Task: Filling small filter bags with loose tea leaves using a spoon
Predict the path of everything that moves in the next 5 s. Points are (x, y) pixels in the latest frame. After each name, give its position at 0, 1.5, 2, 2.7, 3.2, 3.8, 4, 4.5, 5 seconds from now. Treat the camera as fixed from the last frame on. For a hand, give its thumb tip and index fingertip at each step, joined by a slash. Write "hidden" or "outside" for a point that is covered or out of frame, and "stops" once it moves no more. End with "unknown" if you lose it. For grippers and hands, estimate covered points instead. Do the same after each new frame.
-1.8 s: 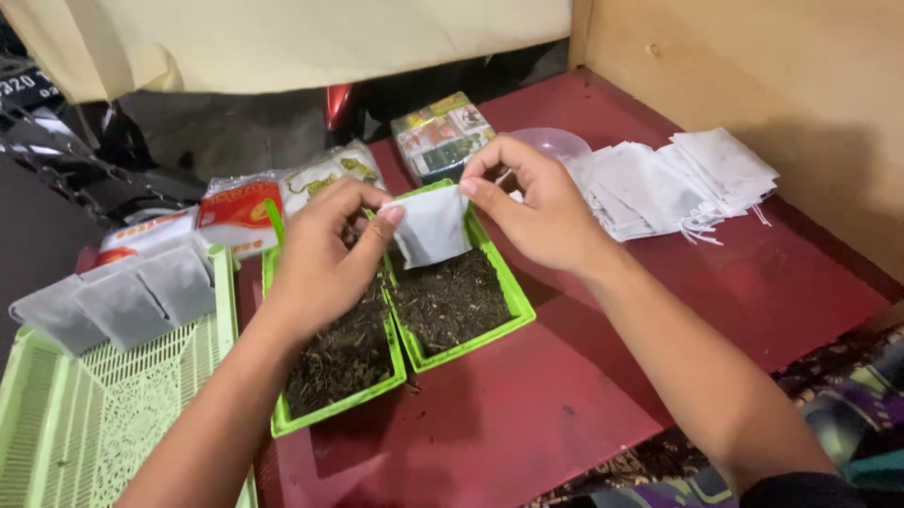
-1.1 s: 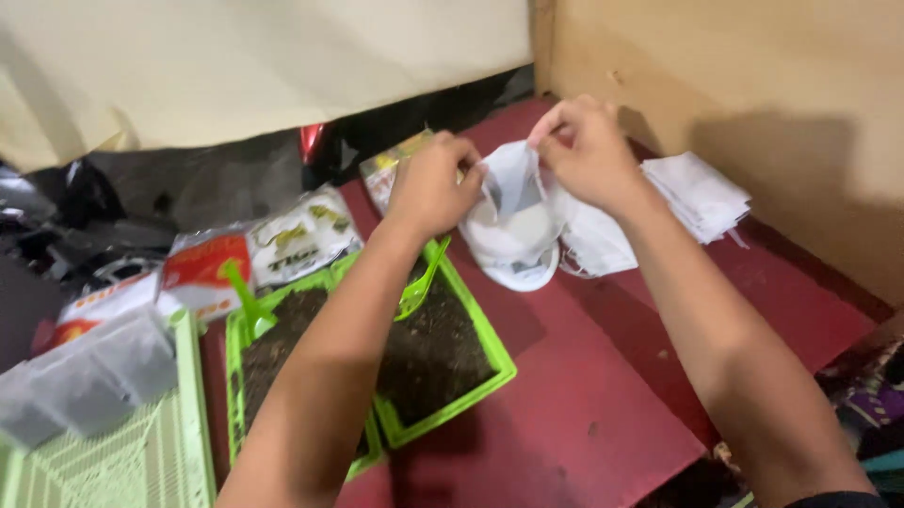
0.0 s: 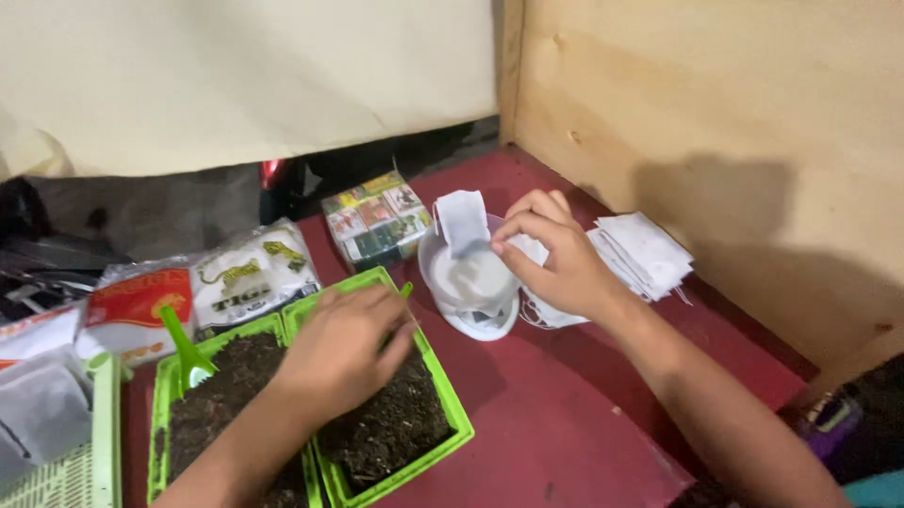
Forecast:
small white filter bag filled with tea: (463, 224) (463, 224) (463, 224) (466, 222) (469, 221) (344, 301) (195, 406) outside outside
left hand: (409, 336)/(403, 330) (430, 410)/(415, 412) (430, 406)/(422, 399) (442, 203)/(429, 193) (439, 202)/(436, 202) (295, 296)/(293, 282) (150, 398)/(141, 394) outside outside
right hand: (495, 250)/(494, 245) (438, 412)/(455, 411) (465, 332)/(476, 344) (486, 188)/(484, 184) (483, 193)/(487, 194) (359, 260)/(382, 249) (227, 359)/(254, 350) (49, 486)/(74, 486) outside

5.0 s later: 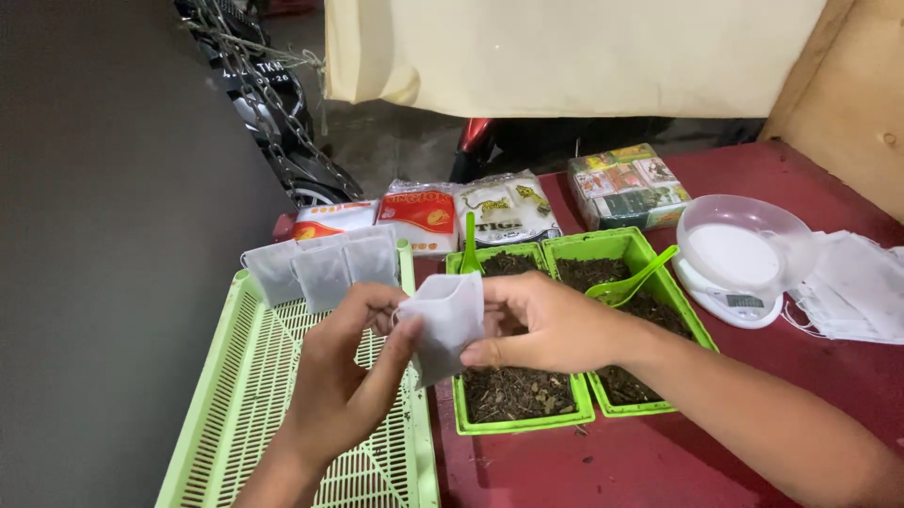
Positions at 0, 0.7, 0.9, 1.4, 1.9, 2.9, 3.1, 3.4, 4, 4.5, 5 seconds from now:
small white filter bag filled with tea: (446, 326) (462, 312) (469, 314) (503, 354) (429, 323) (251, 286) (254, 290) (265, 287) stops
left hand: (413, 322)/(413, 320) (475, 349)/(476, 311) (478, 350)/(478, 304) (476, 347)/(464, 365) (397, 307)/(390, 319) (218, 284)/(217, 286) (221, 285)/(223, 289) (236, 277)/(234, 286) (249, 276)/(250, 283) (248, 281)/(250, 290) (272, 308)/(256, 307)
right hand: (463, 364)/(434, 317) (491, 297)/(497, 291) (495, 287)/(503, 289) (555, 337)/(559, 347) (476, 303)/(479, 304) (277, 270)/(277, 259) (281, 270)/(283, 260) (287, 260)/(293, 253) (284, 257)/(294, 251) (274, 263)/(292, 261) (280, 258)/(296, 255)

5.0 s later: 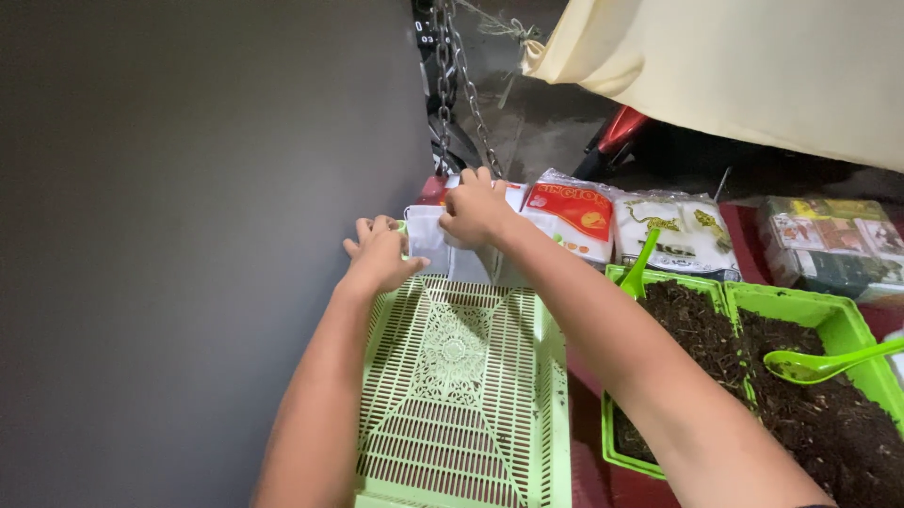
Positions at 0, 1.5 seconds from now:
left hand: (423, 265)/(407, 259) (412, 233)/(405, 228)
right hand: (441, 220)/(453, 220) (464, 213)/(475, 212)

